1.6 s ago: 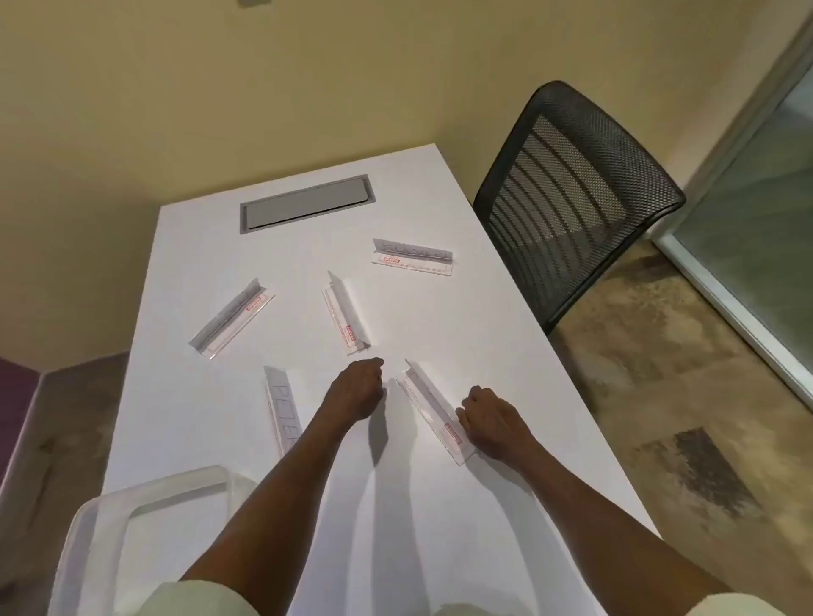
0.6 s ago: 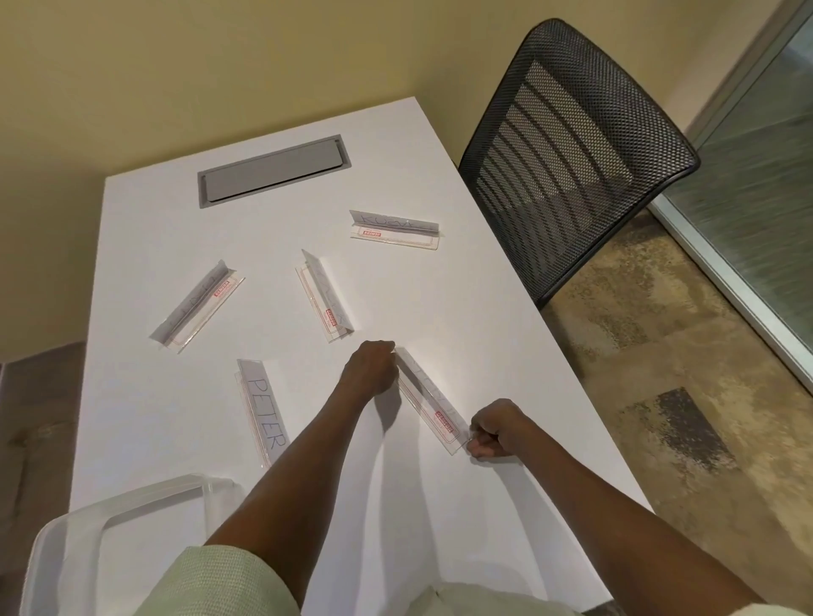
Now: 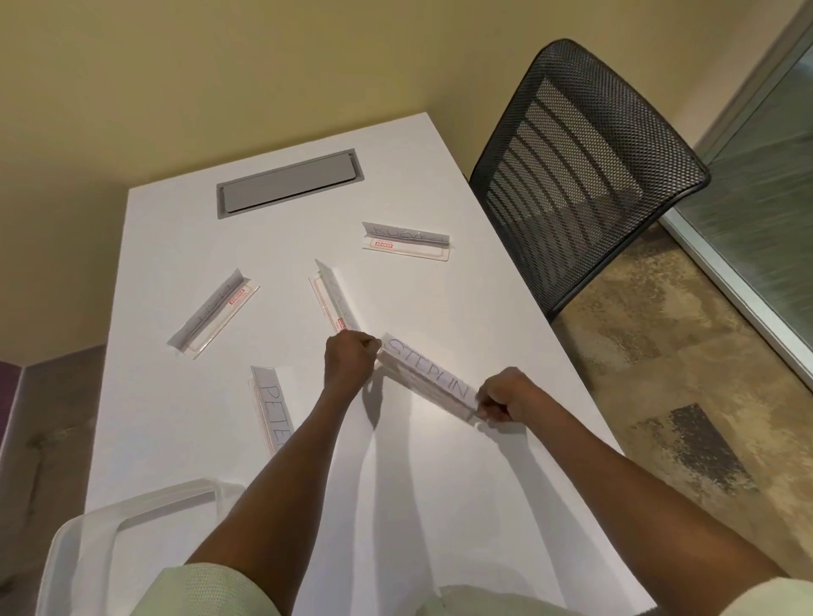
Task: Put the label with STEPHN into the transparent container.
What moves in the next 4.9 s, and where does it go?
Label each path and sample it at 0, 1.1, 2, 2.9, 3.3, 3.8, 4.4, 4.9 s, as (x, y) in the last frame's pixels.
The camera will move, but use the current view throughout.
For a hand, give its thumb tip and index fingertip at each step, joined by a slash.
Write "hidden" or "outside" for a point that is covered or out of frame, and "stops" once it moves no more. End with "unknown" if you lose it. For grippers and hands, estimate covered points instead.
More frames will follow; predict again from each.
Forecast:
STEPHN name label: (429, 377) (426, 369) (426, 388) (426, 388) (426, 389) (422, 387) (368, 388) (283, 419)
left hand: (374, 341)/(376, 353) (367, 391)/(356, 402) (361, 418)/(351, 423) (377, 409)/(373, 393) (377, 400)/(379, 385) (371, 395)/(374, 376) (302, 410)/(304, 383) (196, 462)/(203, 424)
right hand: (484, 404)/(483, 406) (494, 365)/(482, 360) (489, 390)/(489, 365) (492, 396)/(473, 369) (494, 396)/(479, 376) (478, 380)/(470, 364) (430, 383)/(423, 367) (347, 419)/(340, 393)

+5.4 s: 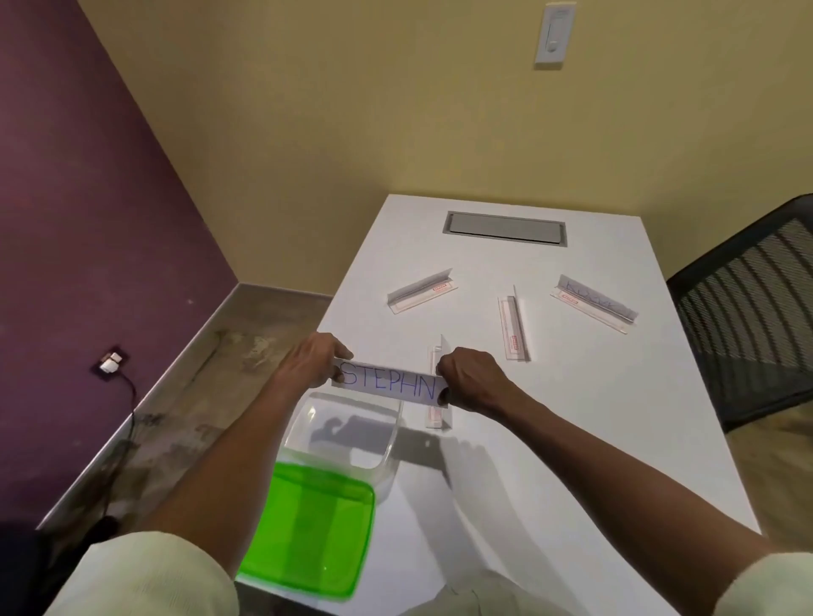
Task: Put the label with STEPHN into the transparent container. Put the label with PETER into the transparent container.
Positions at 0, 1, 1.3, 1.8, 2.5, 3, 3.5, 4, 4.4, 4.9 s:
STEPHN name label: (390, 381) (322, 426) (318, 436) (319, 442) (352, 442) stops
left hand: (328, 373)/(345, 355) (283, 425)/(294, 407) (285, 412)/(292, 409) (288, 418)/(295, 418) (304, 398)/(305, 389) (371, 343)/(367, 346) (404, 322)/(410, 328) (436, 331)/(444, 322) (437, 338)/(439, 341) (432, 331)/(435, 333)
right hand: (446, 396)/(454, 378) (385, 446)/(378, 439) (360, 431)/(362, 437) (371, 447)/(364, 455) (342, 415)/(358, 412) (432, 373)/(445, 388) (482, 417)/(478, 425) (458, 427)/(461, 425) (457, 427)/(452, 425) (451, 419)/(448, 419)

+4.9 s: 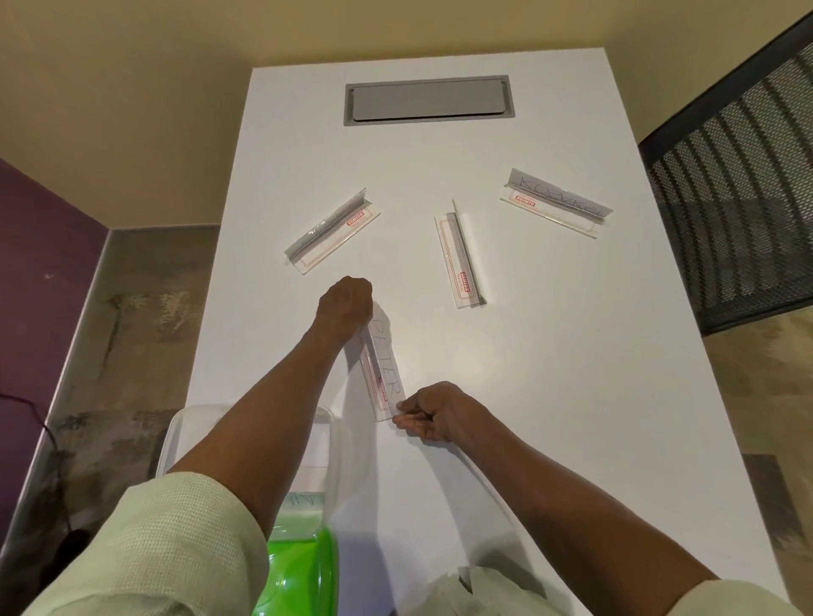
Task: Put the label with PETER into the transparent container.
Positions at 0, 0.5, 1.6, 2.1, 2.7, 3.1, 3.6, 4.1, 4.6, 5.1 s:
PETER name label: (381, 361) (405, 342) (477, 364) (476, 363) (476, 365) (481, 365) (477, 363) (475, 363) (472, 363) (428, 369)
left hand: (355, 301)/(360, 299) (355, 283)/(364, 286) (413, 375)/(413, 370) (417, 377)/(417, 372) (398, 377)/(397, 355) (411, 401)/(421, 352) (409, 402)/(427, 355) (422, 367)/(423, 357) (416, 358)/(420, 348) (356, 367)/(367, 343)
right hand: (401, 415)/(397, 416) (439, 401)/(437, 410) (550, 375)/(547, 359) (548, 378)/(541, 368) (559, 384)/(556, 351) (551, 390)/(546, 358) (541, 391)/(535, 364) (546, 384)/(535, 368) (547, 383)/(540, 368) (508, 369)/(503, 359)

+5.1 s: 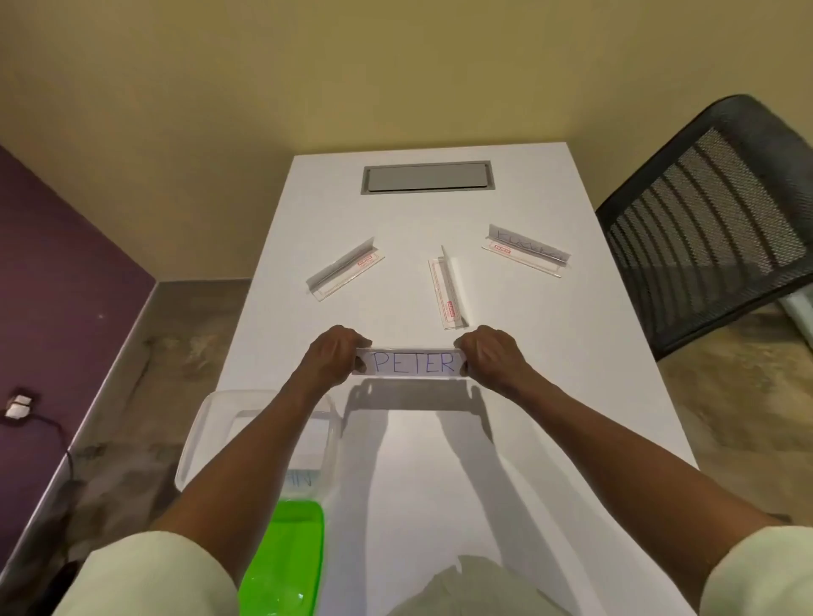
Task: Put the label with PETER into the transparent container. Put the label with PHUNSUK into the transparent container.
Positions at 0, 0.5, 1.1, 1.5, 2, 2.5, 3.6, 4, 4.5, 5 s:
PETER name label: (412, 362) (340, 379) (258, 417) (257, 425) (255, 428) (261, 431) stops
left hand: (354, 358)/(365, 341) (273, 379)/(290, 358) (198, 415)/(212, 391) (204, 417)/(218, 402) (190, 438)/(201, 432) (222, 411)/(233, 413) (253, 406)/(250, 401) (288, 353)/(303, 360) (368, 316)/(374, 326) (399, 284)/(402, 294)
right hand: (476, 363)/(473, 355) (407, 381)/(409, 373) (320, 415)/(320, 411) (311, 416)/(309, 413) (327, 441)/(308, 440) (323, 437)/(309, 444) (297, 419)/(280, 421) (384, 379)/(372, 384) (465, 347)/(466, 357) (481, 337)/(482, 343)

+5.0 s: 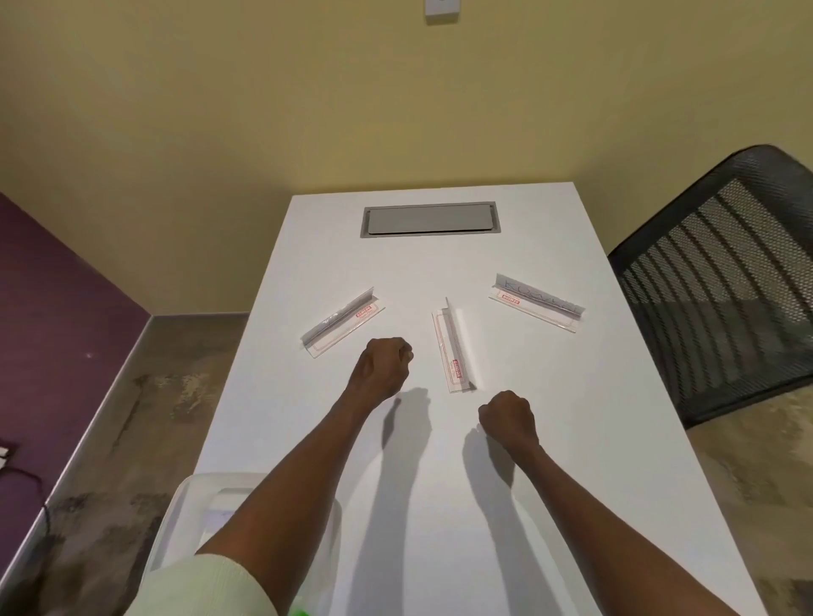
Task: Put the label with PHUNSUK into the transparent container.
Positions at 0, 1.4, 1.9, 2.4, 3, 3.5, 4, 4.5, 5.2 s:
PHUNSUK name label: (453, 347) (452, 352) (447, 342) (452, 345) (452, 371) (454, 382) stops
left hand: (400, 354)/(404, 363) (442, 302)/(440, 309) (420, 291)/(424, 296) (401, 332)/(398, 322) (398, 378)/(403, 373) (405, 390)/(408, 390) (405, 398)/(408, 397) (389, 396)/(390, 375) (405, 396)/(408, 373)
right hand: (492, 412)/(494, 419) (475, 385)/(474, 387) (469, 390)/(467, 397) (498, 378)/(504, 374) (505, 380)/(503, 373) (506, 395)/(503, 388) (504, 398)/(503, 390) (520, 395)/(518, 378) (518, 415)/(505, 386)

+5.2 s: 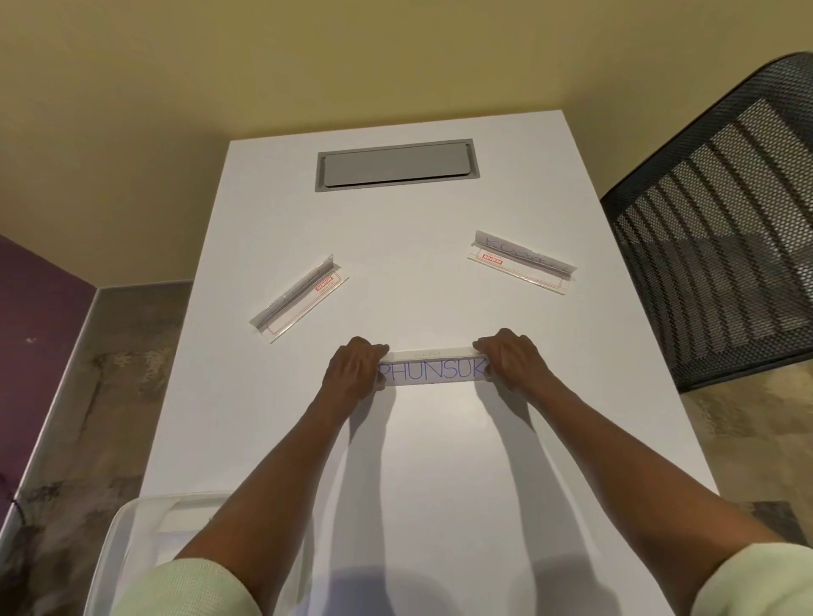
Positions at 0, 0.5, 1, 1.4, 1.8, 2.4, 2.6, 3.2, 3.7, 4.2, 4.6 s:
PHUNSUK name label: (432, 367) (434, 368) (432, 370) (418, 373) (380, 394) (269, 484) (228, 520) (177, 588) (184, 600) outside outside
left hand: (376, 384)/(379, 356) (368, 395)/(379, 377) (375, 365)/(384, 353) (342, 369)/(349, 372) (295, 383)/(315, 368) (154, 491)/(189, 476) (118, 530)/(151, 512) (78, 598)/(107, 572) (107, 610)/(128, 571) outside/(125, 601) outside
right hand: (504, 395)/(488, 364) (501, 384)/(491, 364) (503, 395)/(493, 369) (483, 373)/(476, 346) (458, 400)/(456, 383) (353, 492)/(355, 473) (314, 525)/(318, 506) (244, 592)/(252, 551) (248, 590)/(246, 565) outside/(259, 615) outside

